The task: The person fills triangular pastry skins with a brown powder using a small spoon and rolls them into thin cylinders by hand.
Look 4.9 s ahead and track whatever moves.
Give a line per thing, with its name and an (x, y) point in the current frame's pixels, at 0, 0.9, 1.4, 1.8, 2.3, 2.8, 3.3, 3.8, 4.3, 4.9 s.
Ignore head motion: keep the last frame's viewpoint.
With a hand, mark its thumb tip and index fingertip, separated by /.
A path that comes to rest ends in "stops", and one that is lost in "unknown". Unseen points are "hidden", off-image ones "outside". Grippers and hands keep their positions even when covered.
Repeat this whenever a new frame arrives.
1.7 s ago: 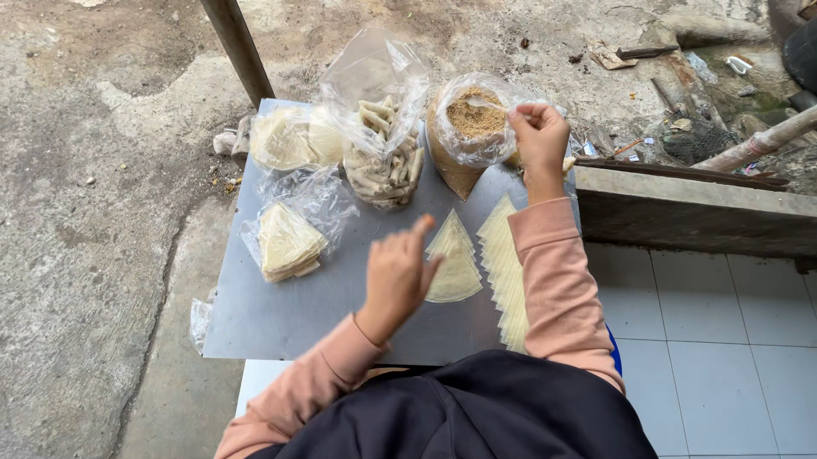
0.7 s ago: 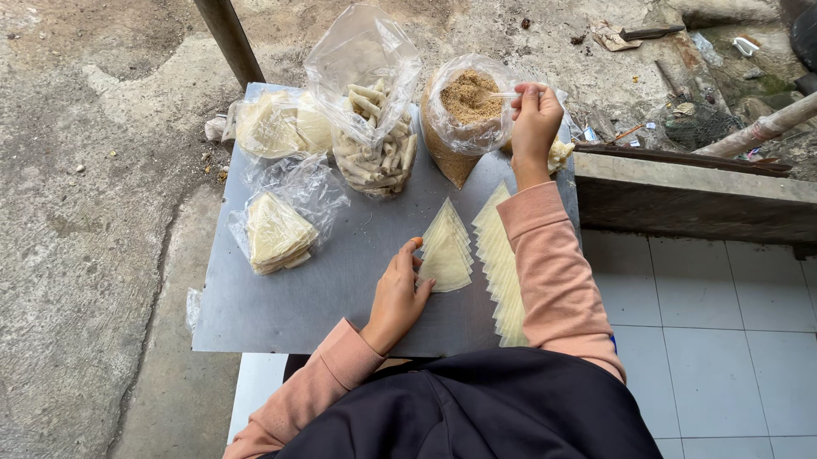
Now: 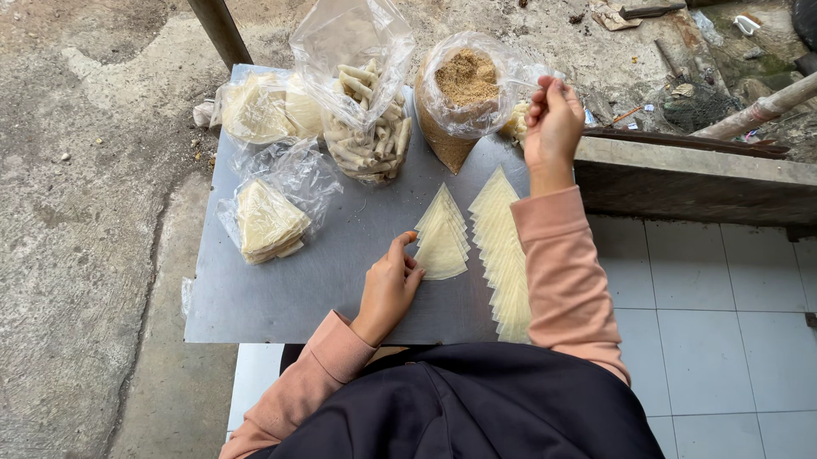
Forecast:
small clear plastic spoon: (517, 83) (453, 255) (462, 261) (551, 150) (478, 88) stops
left hand: (422, 269)/(413, 235) (419, 265)/(410, 231) (422, 261)/(411, 230) (422, 264)/(412, 229) (431, 264)/(419, 226) (431, 264)/(423, 226) (431, 270)/(439, 239) (433, 256)/(437, 229) (434, 251)/(435, 233) (434, 241)/(431, 223)
right hand: (557, 80)/(544, 81) (485, 251)/(474, 251) (501, 262)/(493, 262) (591, 160)/(575, 155) (468, 249)/(474, 240) (454, 266)/(459, 265) (445, 272)/(441, 259) (444, 254)/(444, 251) (442, 252)/(446, 250) (444, 244)/(448, 241)

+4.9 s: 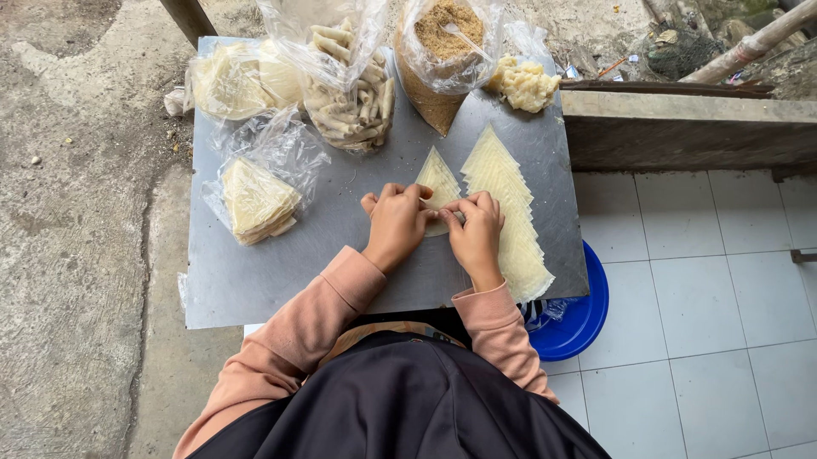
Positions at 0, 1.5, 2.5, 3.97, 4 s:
triangular pastry skin: (437, 210) (437, 181) (359, 33) hidden hidden
triangular pastry skin: hidden (431, 212) (431, 212) (407, 236) (407, 237)
left hand: (431, 210)/(428, 192) (422, 184)/(429, 149) (359, 68)/(322, 25) (383, 247)/(371, 217) (383, 247)/(371, 217)
right hand: (442, 213)/(446, 209) (463, 179)/(457, 168) (501, 171)/(505, 155) (487, 16)/(473, 23) (487, 16)/(472, 23)

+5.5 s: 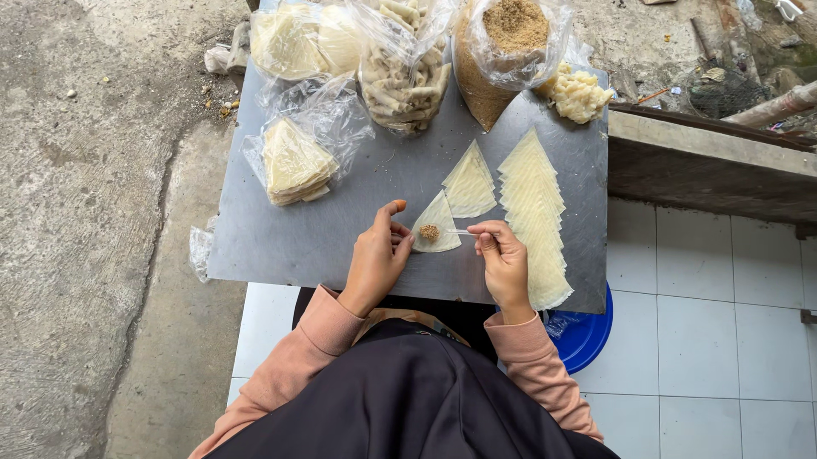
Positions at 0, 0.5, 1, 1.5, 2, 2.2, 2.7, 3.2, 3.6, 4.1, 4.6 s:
small clear plastic spoon: (453, 232) (477, 226) (505, 43) (505, 43) (505, 43) hidden hidden hidden hidden hidden hidden
triangular pastry skin: (435, 228) (434, 227) (431, 225) (429, 224) (428, 230) (425, 232) (424, 241) (426, 244) (422, 238) (426, 237) (429, 243)
left hand: (411, 237)/(401, 204) (413, 232)/(404, 203) (418, 232)/(410, 198) (421, 236)/(413, 199) (419, 237)/(413, 200) (419, 237)/(413, 202) (417, 254)/(426, 233) (418, 242)/(419, 215) (421, 240)/(415, 222) (423, 235)/(422, 217) (425, 241)/(428, 228)
right hand: (480, 232)/(470, 230) (515, 235)/(507, 232) (541, 82)/(583, 56) (450, 241)/(459, 238) (435, 243)/(438, 234) (429, 248)/(429, 238) (423, 260)/(425, 245) (428, 242)/(435, 237) (426, 238)/(432, 234) (432, 232)/(438, 229) (435, 243)/(436, 238)

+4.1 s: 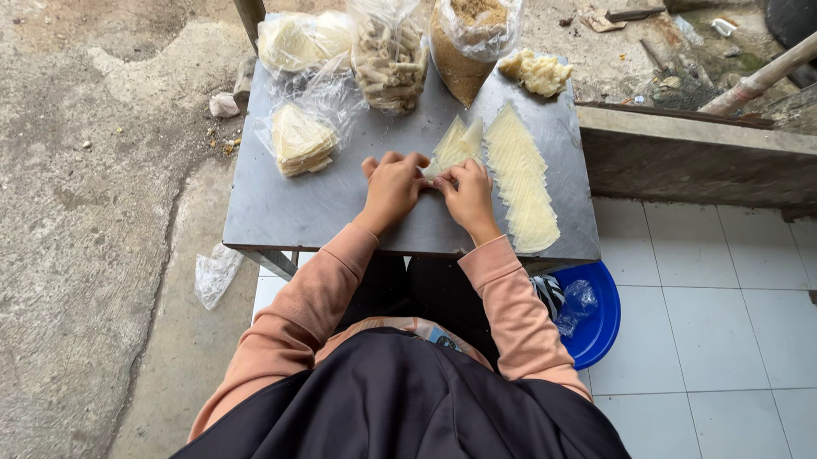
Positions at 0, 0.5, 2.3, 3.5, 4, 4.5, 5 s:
small clear plastic spoon: hidden hidden hidden hidden hidden (506, 17) (510, 40)
triangular pastry skin: hidden hidden (460, 146) (460, 146) (453, 154) (450, 161) (432, 171)
triangular pastry skin: (474, 135) (474, 135) (528, 161) hidden hidden hidden hidden
left hand: (426, 179)/(425, 161) (429, 184)/(430, 170) (413, 25)/outside (443, 173)/(446, 140) (440, 166)/(435, 131) (433, 167)/(431, 133) (413, 178)/(413, 141)
right hand: (434, 182)/(440, 179) (438, 190)/(438, 184) (542, 142)/(541, 140) outside outside (543, 4)/(523, 14) (564, 36)/(543, 43)

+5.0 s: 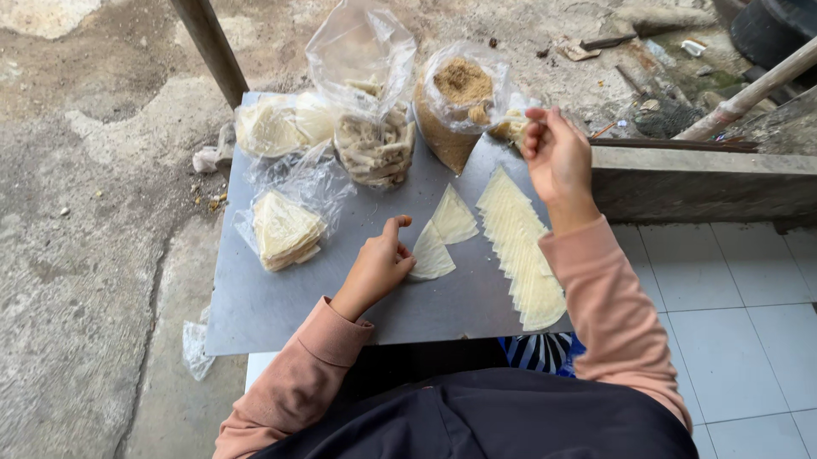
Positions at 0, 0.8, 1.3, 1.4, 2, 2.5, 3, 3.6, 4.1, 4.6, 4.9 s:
small clear plastic spoon: (500, 117) (435, 262) (439, 266) (441, 264) (502, 135) (467, 77) (461, 81) stops
triangular pastry skin: (430, 256) (416, 271) stops
left hand: (410, 260)/(407, 221) (393, 274)/(382, 240) (392, 274)/(375, 238) (399, 280)/(384, 242) (387, 286)/(375, 251) (408, 290)/(395, 253) (224, 305)/(175, 289) (390, 281)/(380, 248) (409, 276)/(403, 245) (407, 284)/(406, 253) (410, 294)/(409, 254)
right hand: (554, 109)/(533, 116) (466, 258)/(452, 260) (469, 265)/(457, 267) (475, 264)/(462, 264) (543, 138)/(529, 137) (482, 71)/(480, 63) (471, 256)/(472, 245) (435, 276)/(441, 273) (426, 276)/(430, 265) (419, 281)/(420, 266) (419, 283)/(417, 268)

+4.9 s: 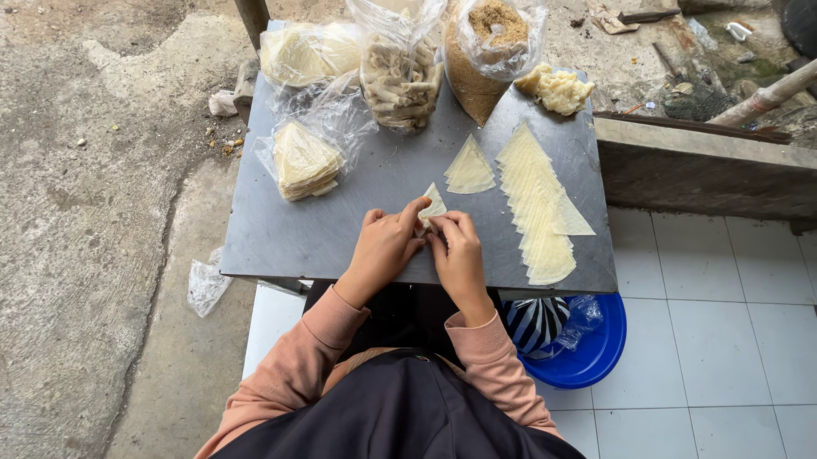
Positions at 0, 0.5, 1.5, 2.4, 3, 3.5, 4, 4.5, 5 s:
triangular pastry skin: (430, 213) (430, 213) (431, 216) (431, 220) (432, 221) (435, 206) (446, 127) hidden hidden
left hand: (423, 242)/(426, 201) (422, 222)/(427, 195) (431, 224)/(418, 187) (428, 221)/(427, 203) (426, 223)/(427, 203) (430, 186)/(415, 154) (450, 129)/(439, 98) (445, 54)/(431, 23) (445, 175)/(455, 150)
right hand: (432, 232)/(432, 217) (430, 230)/(429, 222) (433, 221)/(441, 216) (434, 223)/(438, 219) (437, 226)/(441, 219) (439, 183)/(454, 181) (489, 182)/(495, 186) (457, 190)/(458, 185) (461, 185)/(460, 184)

